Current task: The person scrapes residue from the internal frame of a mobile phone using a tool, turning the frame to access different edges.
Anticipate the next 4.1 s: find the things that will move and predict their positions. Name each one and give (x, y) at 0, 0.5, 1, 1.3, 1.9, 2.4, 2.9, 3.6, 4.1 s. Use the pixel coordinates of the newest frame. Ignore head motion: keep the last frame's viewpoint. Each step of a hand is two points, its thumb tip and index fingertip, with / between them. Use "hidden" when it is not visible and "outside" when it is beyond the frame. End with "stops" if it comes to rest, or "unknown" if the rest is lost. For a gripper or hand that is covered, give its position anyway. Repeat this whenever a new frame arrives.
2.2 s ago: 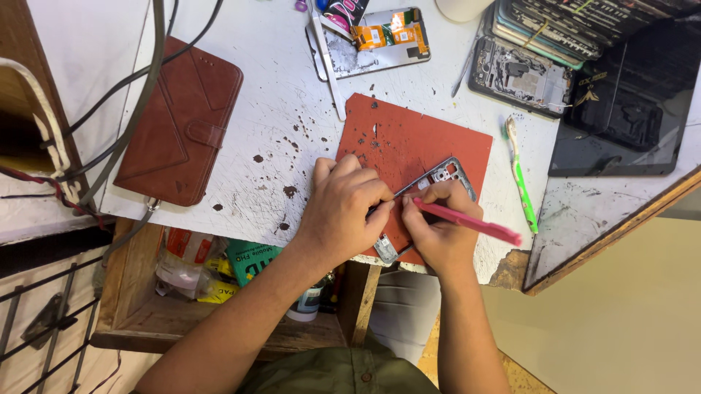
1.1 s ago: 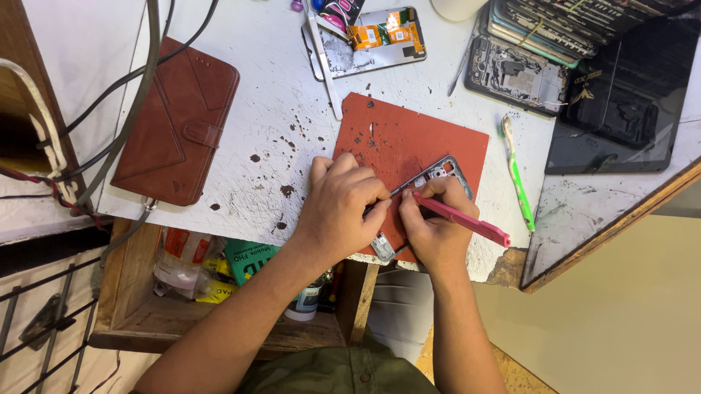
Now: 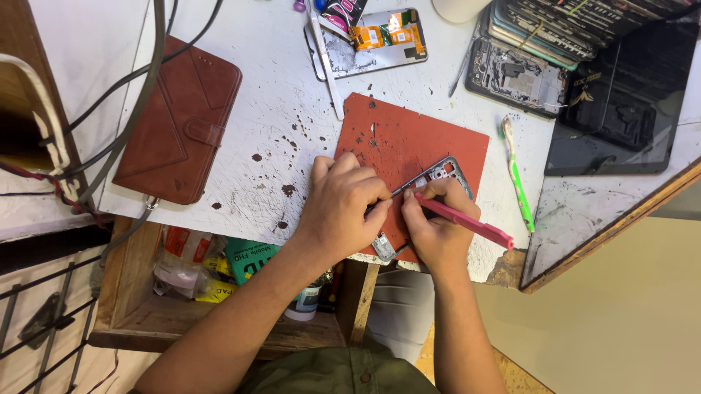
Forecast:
pink craft knife: (461, 219) (460, 220) (474, 219) (455, 216) (449, 226) (454, 225) (451, 224) (452, 223) (480, 230)
left hand: (386, 203)/(379, 206) (385, 202)/(378, 206) (380, 207)/(382, 191) (381, 207)/(376, 201) (380, 205)/(372, 207) (382, 205)/(371, 207) (382, 204)/(371, 207) (384, 203)/(371, 207) (383, 203)/(379, 199)
right hand: (410, 193)/(426, 199) (409, 192)/(425, 200) (415, 197)/(434, 199) (399, 203)/(418, 204) (396, 200)/(414, 205) (397, 201)/(414, 206) (399, 198)/(415, 203) (399, 197)/(415, 202) (418, 197)/(441, 201)

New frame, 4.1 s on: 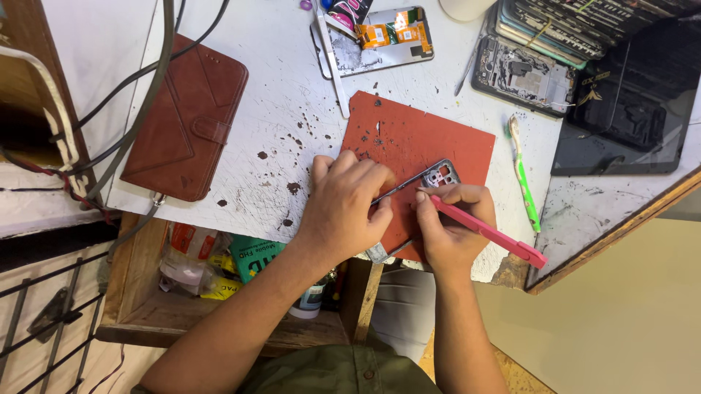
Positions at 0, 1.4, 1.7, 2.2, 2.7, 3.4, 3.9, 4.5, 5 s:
pink craft knife: (483, 229) (468, 202) (461, 201) (456, 213) (455, 212) stops
right hand: (421, 195)/(444, 199) (410, 196)/(434, 186) (400, 197)/(428, 187) (406, 190)/(419, 194) stops

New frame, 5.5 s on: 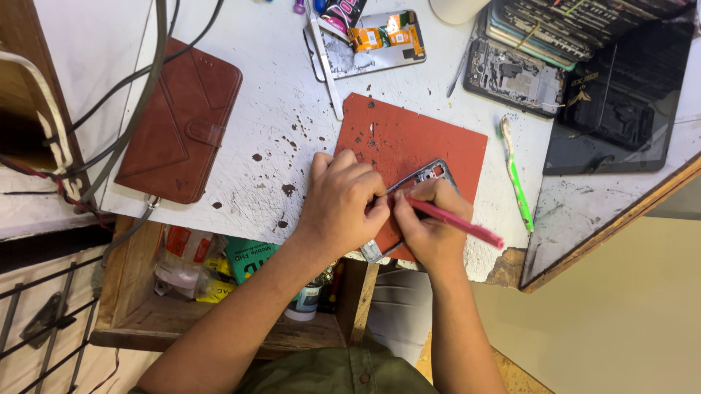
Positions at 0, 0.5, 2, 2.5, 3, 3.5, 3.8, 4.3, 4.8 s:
pink craft knife: (451, 219) (500, 217) (462, 204) (463, 207) (462, 211) stops
right hand: (403, 190)/(418, 199) (439, 193)/(457, 191) (410, 182)/(421, 186) (406, 185)/(421, 190) (405, 186)/(419, 194) stops

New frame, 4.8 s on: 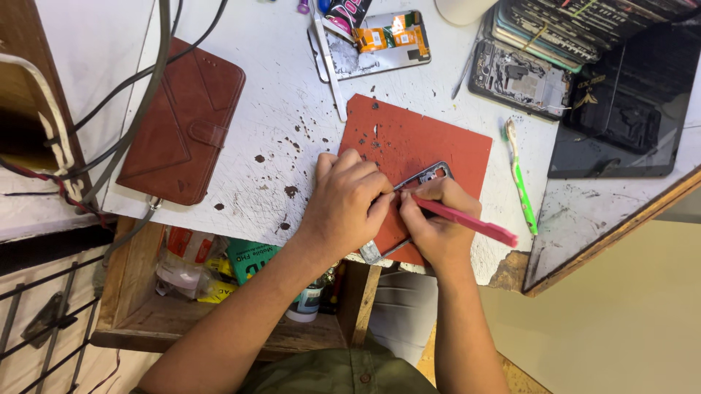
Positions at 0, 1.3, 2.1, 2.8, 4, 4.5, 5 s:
pink craft knife: (462, 219) (508, 212) (511, 211) (512, 211) (513, 212) (511, 211) (496, 207)
gray hollow phone frame: (406, 211) (413, 208) (414, 208) (417, 211) (419, 217) (420, 220) (413, 214)
left hand: (390, 195)/(380, 199) (392, 195)/(414, 171) (395, 197)/(404, 186) (394, 204)/(402, 186) (402, 202)/(404, 202) (379, 192)/(372, 191) (394, 209)/(404, 193)
right hand: (407, 189)/(420, 198) (449, 181)/(471, 187) (448, 181)/(471, 185) (451, 182)/(474, 186) (455, 184)/(477, 189) (452, 184)/(473, 189) (438, 188)/(455, 188)

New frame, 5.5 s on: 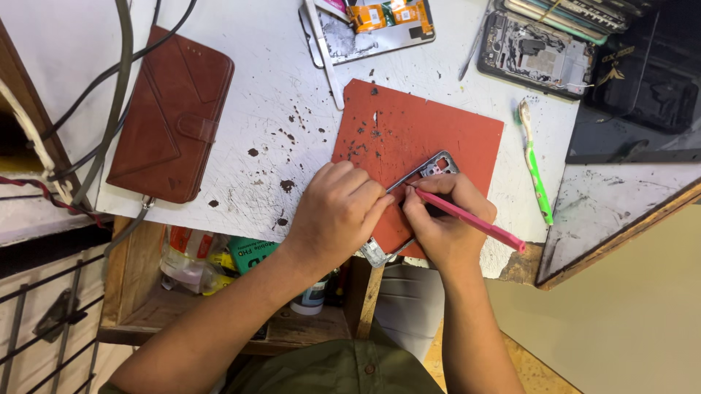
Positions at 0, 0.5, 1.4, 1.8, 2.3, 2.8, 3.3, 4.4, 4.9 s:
pink craft knife: (467, 218) (449, 233) (458, 232) (497, 230) (480, 196) (484, 187) (479, 196) (479, 207) (481, 207)
left hand: (388, 199)/(374, 202) (388, 201)/(371, 203) (387, 197)/(375, 196) (384, 186)/(378, 187) (386, 200)/(397, 186) (389, 198)/(395, 189) (386, 199)/(397, 187) (389, 196)/(397, 189) (391, 195)/(393, 193)
right hand: (412, 188)/(424, 189) (403, 190)/(418, 196) (402, 197)/(417, 200) (427, 196)/(445, 198) (415, 187)/(454, 152) (417, 177)/(439, 174) (417, 180)/(436, 180) (420, 178)/(438, 185) (420, 178)/(441, 185)

